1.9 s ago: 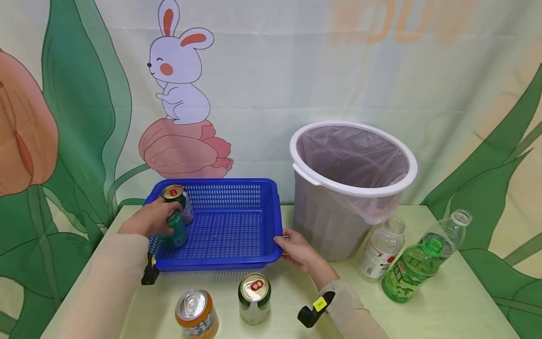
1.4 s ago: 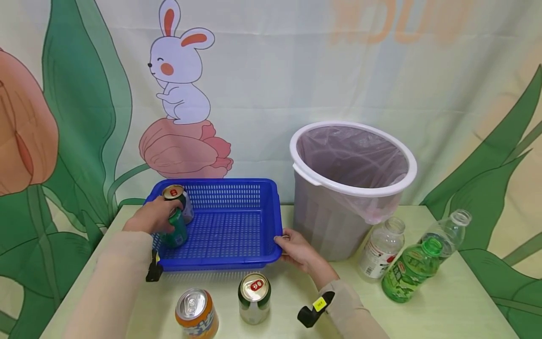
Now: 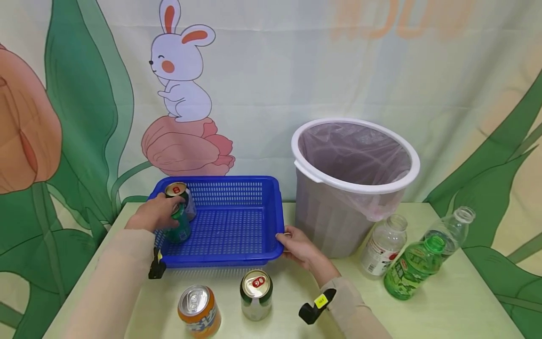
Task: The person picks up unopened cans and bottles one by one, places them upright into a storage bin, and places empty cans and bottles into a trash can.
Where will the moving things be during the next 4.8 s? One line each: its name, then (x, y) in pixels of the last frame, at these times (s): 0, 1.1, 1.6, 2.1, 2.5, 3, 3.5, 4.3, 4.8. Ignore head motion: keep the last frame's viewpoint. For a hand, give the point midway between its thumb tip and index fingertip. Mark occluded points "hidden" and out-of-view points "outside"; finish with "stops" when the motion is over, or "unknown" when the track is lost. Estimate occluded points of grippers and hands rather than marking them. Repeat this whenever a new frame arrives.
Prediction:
left hand: (186, 208) (189, 198) (196, 206) (201, 220) (207, 233) (216, 253) (222, 279) (219, 298) (214, 300)

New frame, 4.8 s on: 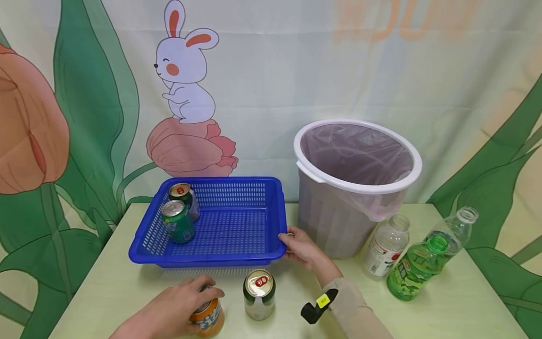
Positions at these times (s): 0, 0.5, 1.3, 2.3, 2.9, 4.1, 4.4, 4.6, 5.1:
orange Fanta can: (206, 313) (205, 312) (206, 311) (197, 298) (188, 290) (166, 249) (162, 242) (162, 237) (161, 231)
left hand: (218, 299) (217, 300) (216, 300) (204, 288) (194, 281) (174, 243) (171, 234) (172, 230) (172, 225)

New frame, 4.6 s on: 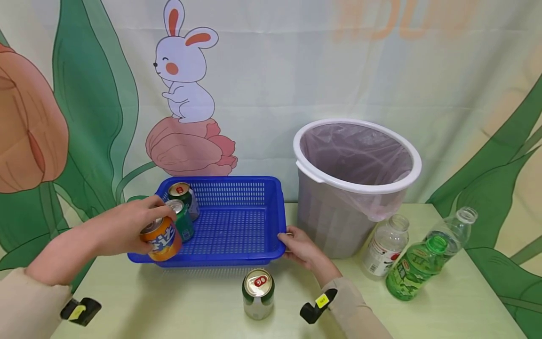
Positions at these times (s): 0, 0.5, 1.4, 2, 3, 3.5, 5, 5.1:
orange Fanta can: (161, 236) (160, 230) (163, 231) (169, 235) (174, 240) (173, 241) hidden hidden
left hand: (171, 230) (171, 224) (175, 222) (180, 226) (182, 234) (181, 235) (201, 233) (205, 234)

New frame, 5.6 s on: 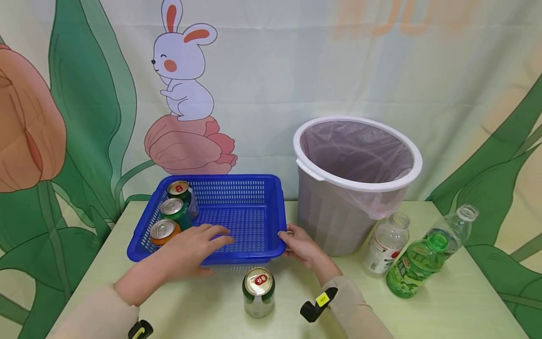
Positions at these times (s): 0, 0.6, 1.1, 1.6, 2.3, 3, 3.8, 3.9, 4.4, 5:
green and white can with gold top: (258, 293) (258, 293) (258, 293) (260, 294) (261, 294) (261, 295) (259, 297) (258, 297) (248, 295) (233, 284)
left hand: (225, 247) (245, 265) (259, 280) (262, 284) (262, 284) (261, 285) (259, 287) (258, 287) (248, 287) (234, 280)

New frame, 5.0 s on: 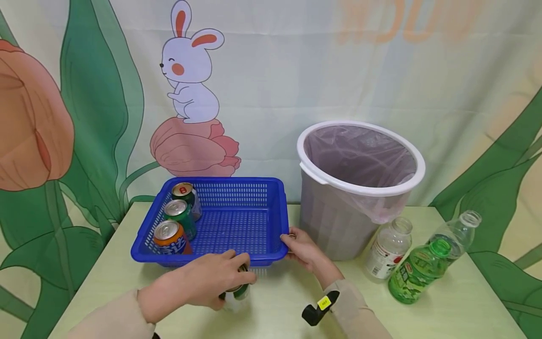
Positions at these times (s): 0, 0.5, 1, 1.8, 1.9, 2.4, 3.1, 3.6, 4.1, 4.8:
green and white can with gold top: (235, 286) (222, 276) (214, 260) (207, 235) (207, 232) (210, 226) stops
left hand: (237, 282) (225, 271) (217, 251) (212, 226) (213, 223) (215, 218) (218, 214) stops

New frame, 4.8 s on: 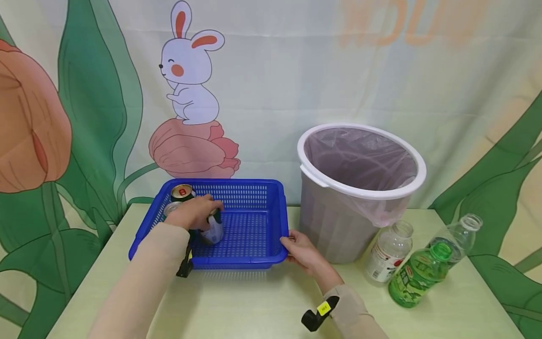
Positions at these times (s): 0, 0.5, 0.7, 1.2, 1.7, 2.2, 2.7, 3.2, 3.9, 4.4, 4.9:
green and white can with gold top: (211, 225) (211, 220) (211, 218) (211, 213) (210, 210) (211, 209) (211, 208) (211, 209) (212, 209) (214, 214) (214, 214)
left hand: (217, 214) (218, 208) (218, 204) (217, 199) (215, 194) (215, 192) (215, 191) (216, 193) (217, 194) (222, 192) (238, 190)
right hand: (273, 232) (273, 232) (274, 231) (274, 231) (274, 232) (274, 232) (274, 232) (274, 232) (276, 233) (279, 232) (288, 235)

